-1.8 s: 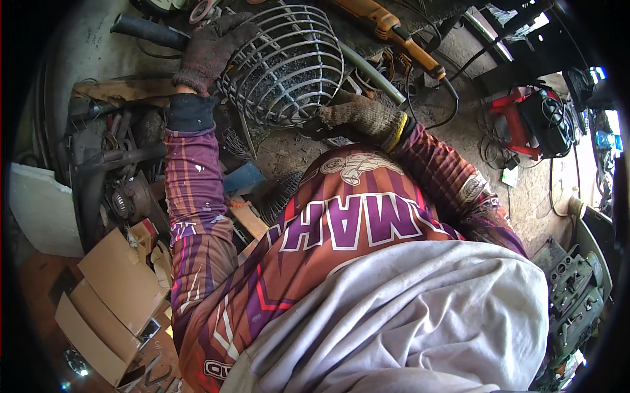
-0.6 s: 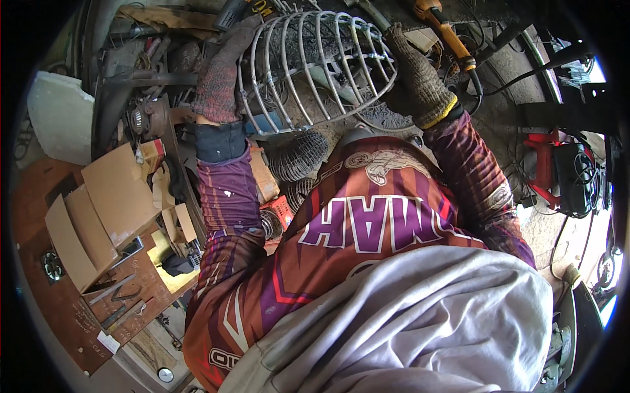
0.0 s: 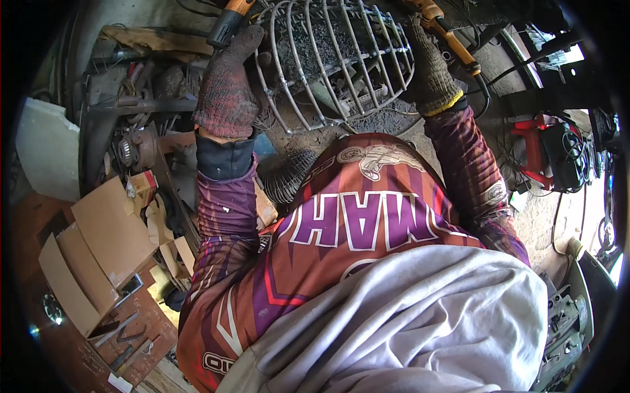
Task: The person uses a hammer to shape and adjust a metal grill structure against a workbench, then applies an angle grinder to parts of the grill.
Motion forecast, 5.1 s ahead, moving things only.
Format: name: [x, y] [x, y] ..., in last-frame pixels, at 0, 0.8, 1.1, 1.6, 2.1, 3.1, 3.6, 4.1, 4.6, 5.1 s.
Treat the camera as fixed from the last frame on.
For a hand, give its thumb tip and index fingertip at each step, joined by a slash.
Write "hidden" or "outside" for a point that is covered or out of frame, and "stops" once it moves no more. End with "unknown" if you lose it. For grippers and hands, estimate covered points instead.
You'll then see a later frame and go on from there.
curved metal wire grill: [333, 61] [337, 74] [331, 68] [301, 38] [352, 41] [336, 73] [321, 83] [325, 72] [382, 94] [447, 153]
steel hammer with pipe handle: [390, 24] [390, 24] [390, 24] [390, 24] [390, 24] [388, 15] [387, 13] [386, 25] [511, 124] [516, 136]
left hand: [251, 35]/[261, 28] [259, 70]/[277, 54] [256, 80]/[285, 58] [257, 68]/[267, 42] [257, 77]/[260, 60] [244, 85]/[244, 68] [255, 106]/[247, 89] [247, 84]/[244, 69] [290, 80]/[291, 70] [408, 126]/[395, 126]
right hand: [414, 27]/[382, 22] [421, 18]/[396, 10] [413, 4]/[396, 1] [383, 50]/[351, 42] [420, 60]/[419, 1] [395, 5]/outside [385, 20]/[388, 8] [396, 38]/[402, 34] [497, 111]/[488, 102] [504, 148]/[507, 133]

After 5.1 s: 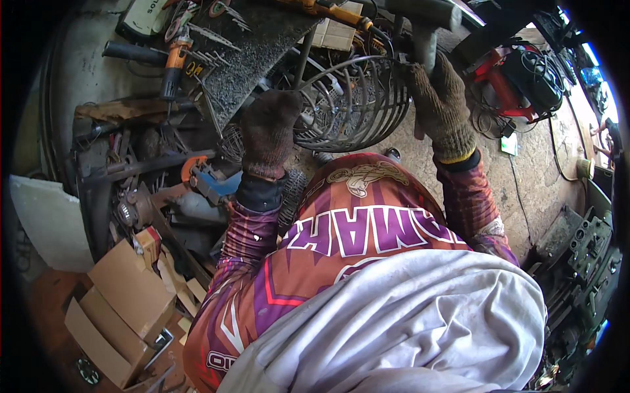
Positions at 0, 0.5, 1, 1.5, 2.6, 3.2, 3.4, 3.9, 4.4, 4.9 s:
curved metal wire grill: [349, 103] [353, 112] [340, 113] [307, 62] [311, 70] [321, 72] [315, 70] [309, 66] [314, 70] [317, 67]
steel hammer with pipe handle: [424, 57] [404, 59] [334, 42] [351, 92] [456, 80] [382, 101] [337, 106] [346, 98] [465, 83] [379, 78]
left hand: [298, 96]/[298, 103] [325, 117]/[316, 110] [315, 139]/[314, 129] [280, 102]/[282, 107] [267, 100]/[269, 107] [268, 101]/[268, 98] [262, 97]/[269, 99] [255, 96]/[265, 102] [252, 89]/[264, 101] [255, 85]/[264, 95]
right hand: [404, 69]/[408, 57] [388, 69]/[384, 52] [332, 69]/[342, 53] [343, 112]/[344, 84] [407, 103]/[391, 64] [373, 127]/[362, 90] [341, 131]/[339, 114] [337, 150]/[336, 132] [417, 106]/[395, 81] [368, 108]/[367, 90]

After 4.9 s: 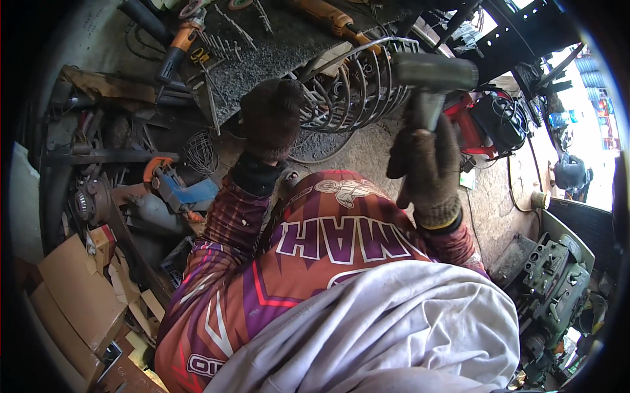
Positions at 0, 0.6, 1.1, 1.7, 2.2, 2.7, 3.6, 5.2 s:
curved metal wire grill: [356, 85] [358, 82] [362, 88] [355, 83] [349, 79] [357, 72] [380, 65] [316, 66]
steel hammer with pipe handle: [426, 108] [452, 103] [474, 108] [413, 107] [411, 101] [457, 86] [433, 120] [386, 129]
left hand: [298, 84]/[292, 98] [289, 82]/[286, 99] [299, 74]/[299, 91] [295, 71]/[292, 87] [294, 63]/[288, 82] [290, 62]/[289, 80] [285, 93]/[297, 96] [299, 50]/[292, 24]
right hand: [415, 129]/[405, 115] [439, 127]/[425, 105] [459, 125]/[444, 105] [400, 130]/[396, 112] [407, 119]/[397, 105] [441, 107]/[420, 98] [429, 115]/[418, 112] [371, 145]/[384, 120]

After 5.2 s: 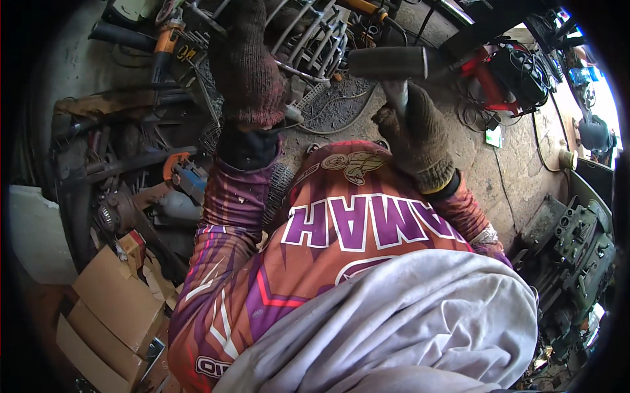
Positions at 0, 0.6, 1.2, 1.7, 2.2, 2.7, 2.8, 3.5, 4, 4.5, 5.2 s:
curved metal wire grill: [300, 34] [307, 32] [308, 25] [298, 21] [282, 27] [266, 28] [269, 25] [287, 29] [294, 24] [285, 27] [294, 31]
steel hammer with pipe handle: [396, 92] [426, 83] [404, 87] [373, 74] [400, 72] [402, 65] [412, 61] [415, 90] [367, 91] [413, 79] [421, 68]
left hand: [276, 21]/outside [260, 6]/outside outside [267, 21]/outside [262, 14]/outside [228, 4]/outside [211, 19]/[221, 9] [217, 40]/[236, 26] outside [221, 4]/outside [194, 17]/outside
right hand: [380, 112]/[392, 83] [378, 105]/[388, 68] [375, 98]/[382, 67] [372, 96]/[375, 69] [388, 83]/[391, 60] [385, 80]/[397, 59] [393, 76]/[404, 59] [402, 106]/[405, 95] [359, 114]/[368, 75] [379, 104]/[387, 69] [407, 67]/[400, 60]

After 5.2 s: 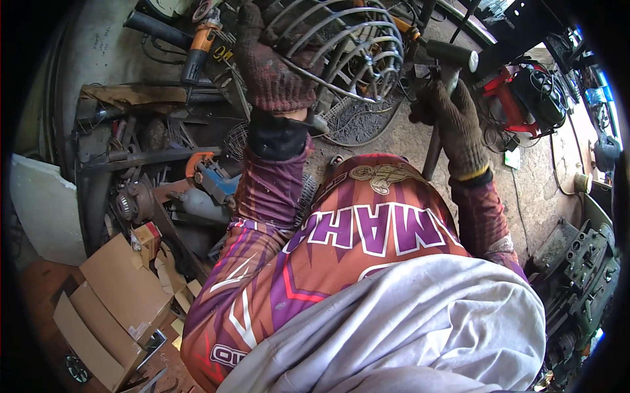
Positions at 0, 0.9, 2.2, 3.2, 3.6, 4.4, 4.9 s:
curved metal wire grill: [333, 47] [365, 51] [345, 92] [334, 120] [336, 119] [376, 77] [375, 66]
steel hammer with pipe handle: [446, 86] [434, 77] [414, 138] [404, 126] [405, 123] [428, 121] [449, 79]
left hand: [237, 24]/[265, 5] [268, 14]/outside outside [321, 33]/[321, 21] [326, 30]/[316, 24] [332, 37]/[344, 11] [309, 74]/[300, 28]
right hand: [434, 86]/[427, 78] [427, 69]/[425, 55] [402, 122]/[398, 129] [401, 129]/[406, 100] [404, 132]/[408, 102] [431, 87]/[406, 84] [446, 66]/[433, 56]

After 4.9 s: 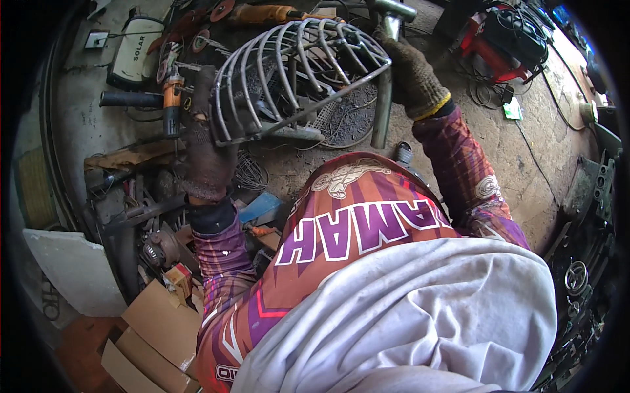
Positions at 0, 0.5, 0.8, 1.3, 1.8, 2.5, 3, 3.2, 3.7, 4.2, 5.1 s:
curved metal wire grill: [298, 77] [306, 88] [316, 92] [314, 90] [298, 81] [283, 75] [298, 82] [312, 86] [307, 94] [300, 87] [271, 93]
steel hammer with pipe handle: [389, 54] [390, 61] [393, 62] [396, 59] [409, 78] [410, 81] [397, 75] [394, 68] [393, 62] [410, 53] [382, 116]
left hand: [234, 114]/[213, 78] [219, 106]/[244, 87] [240, 101]/[260, 96] [250, 103]/[263, 92] [213, 112]/[231, 88] [215, 100]/[231, 78] [227, 101]/[249, 77] [242, 99]/[264, 84] [239, 105]/[267, 88] [233, 112]/[257, 92] [235, 107]/[246, 103]
right hand: [378, 42]/[365, 38] [379, 38]/[367, 28] [379, 37]/[366, 23] [377, 50]/[372, 29] [386, 78]/[381, 50] [390, 89]/[381, 56] [377, 66]/[372, 53] [373, 41]/[367, 30] [375, 44]/[371, 40] [390, 44]/[387, 38] [362, 132]/[373, 100]

